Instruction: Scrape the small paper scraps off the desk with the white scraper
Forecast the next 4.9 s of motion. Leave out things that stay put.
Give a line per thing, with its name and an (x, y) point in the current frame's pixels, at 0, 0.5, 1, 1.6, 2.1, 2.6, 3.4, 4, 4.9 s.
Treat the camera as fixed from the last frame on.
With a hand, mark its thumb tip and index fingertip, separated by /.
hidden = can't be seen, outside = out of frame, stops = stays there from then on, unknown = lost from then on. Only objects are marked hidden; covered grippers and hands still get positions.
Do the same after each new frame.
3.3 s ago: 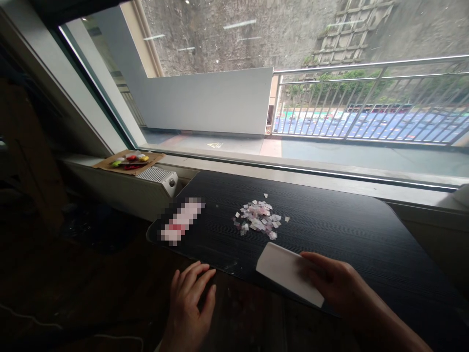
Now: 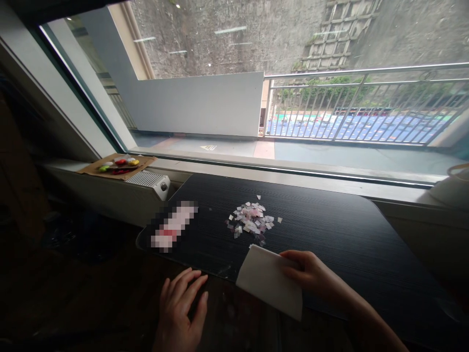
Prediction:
white plastic scraper: (270, 281) (278, 285) (277, 273) (289, 269) (287, 258) (288, 263) (341, 269) (326, 271) (328, 270)
left hand: (200, 294)/(207, 278) (202, 293)/(210, 278) (201, 293)/(208, 279) (202, 294)/(209, 278) (200, 295)/(207, 279) (200, 294)/(207, 278) (276, 268)/(281, 267) (262, 245)/(260, 248) (269, 260)/(270, 267)
right hand: (284, 270)/(272, 268) (295, 275)/(282, 268) (292, 264)/(281, 263) (309, 270)/(292, 262) (304, 256)/(292, 247) (308, 259)/(293, 251) (360, 271)/(351, 256) (351, 279)/(336, 260) (354, 280)/(337, 259)

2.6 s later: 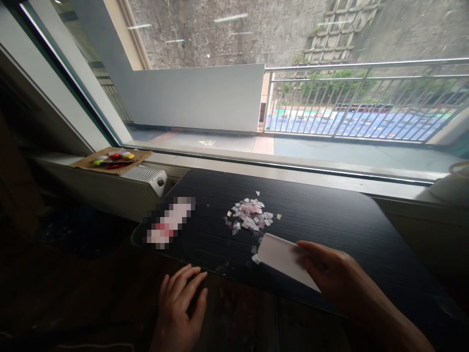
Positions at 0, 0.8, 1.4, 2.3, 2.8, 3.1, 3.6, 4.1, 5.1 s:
white plastic scraper: (287, 260) (341, 266) (326, 268) (327, 267) (327, 268) (319, 260) (315, 254) (304, 242) (314, 277)
left hand: (198, 291)/(205, 274) (274, 265)/(280, 264) (261, 242)/(259, 245) (268, 257)/(269, 264) (262, 242)/(263, 244) (251, 243)/(255, 241) (232, 256)/(237, 252) (225, 253)/(232, 242) (213, 277)/(219, 266)
right hand: (308, 257)/(293, 248) (360, 269)/(351, 254) (351, 277)/(336, 257) (354, 278)/(337, 257) (351, 280)/(335, 258) (343, 273)/(332, 255) (335, 258)/(322, 246) (320, 238)/(309, 227) (324, 267)/(308, 258)

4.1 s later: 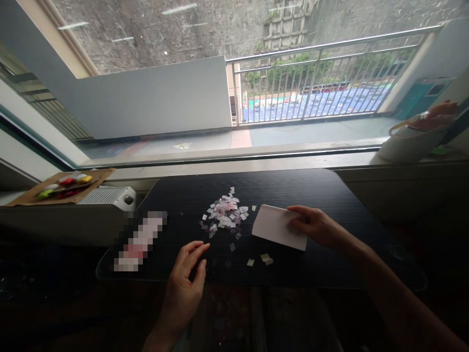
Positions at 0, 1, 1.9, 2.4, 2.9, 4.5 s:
white plastic scraper: (280, 227) (291, 258) (258, 242) (242, 244) (240, 260) (257, 242)
left hand: (203, 260)/(209, 247) (192, 288)/(198, 274) (183, 297)/(191, 283) (180, 300)/(188, 286) (179, 300)/(187, 286) unknown
right hand: (292, 220)/(283, 212) (298, 247)/(285, 241) (269, 232)/(262, 226) (252, 237)/(244, 233) (249, 249)/(243, 249) (276, 241)/(263, 234)

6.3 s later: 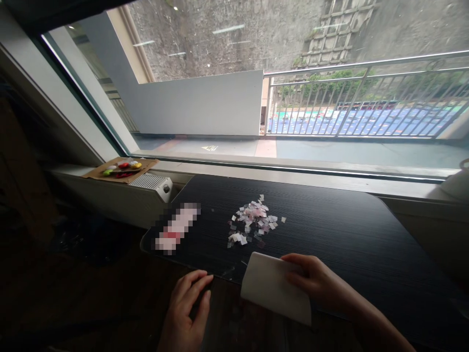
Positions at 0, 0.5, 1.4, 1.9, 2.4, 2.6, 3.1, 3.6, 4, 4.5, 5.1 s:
white plastic scraper: (276, 286) (287, 254) (265, 269) (283, 272) (287, 244) (280, 240) (275, 246) (278, 244) (280, 244) (272, 254) (260, 256)
left hand: (206, 292)/(212, 279) (203, 289)/(212, 270) (199, 291)/(213, 269) (200, 293)/(214, 269) (209, 246)/(217, 246) stops
right hand: (290, 273)/(278, 264) (300, 246)/(291, 238) (275, 260)/(264, 254) (303, 280)/(289, 257) (287, 258)/(284, 251) (281, 251)/(282, 245) (280, 258)/(277, 251) (280, 257)/(277, 249) (283, 259)/(280, 252) (279, 266)/(274, 263) (270, 261)/(263, 261)

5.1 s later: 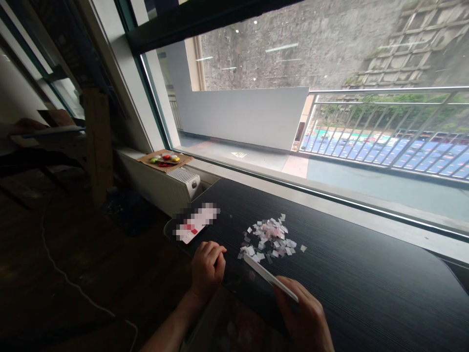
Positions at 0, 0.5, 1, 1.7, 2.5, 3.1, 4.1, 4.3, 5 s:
white plastic scraper: (270, 278) (297, 289) (286, 305) (278, 279) (273, 302) (275, 298) (290, 300) (296, 274) (303, 283)
left hand: (220, 252)/(227, 254) (220, 253)/(227, 253) (221, 252)/(228, 252) (213, 280)/(228, 264) stops
right hand: (280, 287)/(272, 284) (307, 306)/(300, 296) (292, 303)/(286, 299) (289, 285)/(287, 282) (286, 309)/(282, 304) (287, 307)/(283, 302) (302, 309)/(299, 306) (304, 287)/(302, 279) (306, 295)/(303, 291)

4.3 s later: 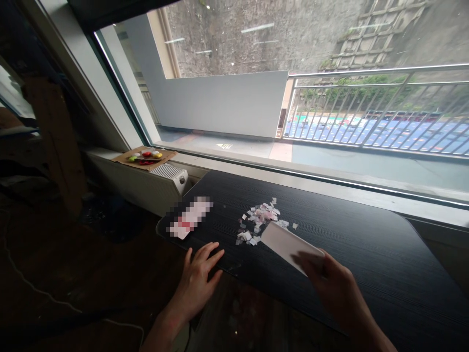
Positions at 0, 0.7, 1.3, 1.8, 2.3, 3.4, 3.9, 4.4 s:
white plastic scraper: (291, 249) (297, 256) (297, 261) (302, 276) (313, 276) (331, 293) (332, 285) (270, 239)
left hand: (213, 269)/(225, 253) (213, 268)/(225, 253) (212, 269)/(225, 253) (212, 267)/(223, 252) (211, 265)/(220, 251) (209, 262)/(216, 250) (209, 264)/(218, 251) (210, 267)/(221, 252)
right hand: (298, 259)/(296, 253) (301, 265)/(298, 263) (305, 269)/(303, 269) (313, 288)/(310, 288) (324, 288)/(322, 289) (347, 302)/(352, 296) (344, 295)/(346, 288) (283, 249)/(283, 244)

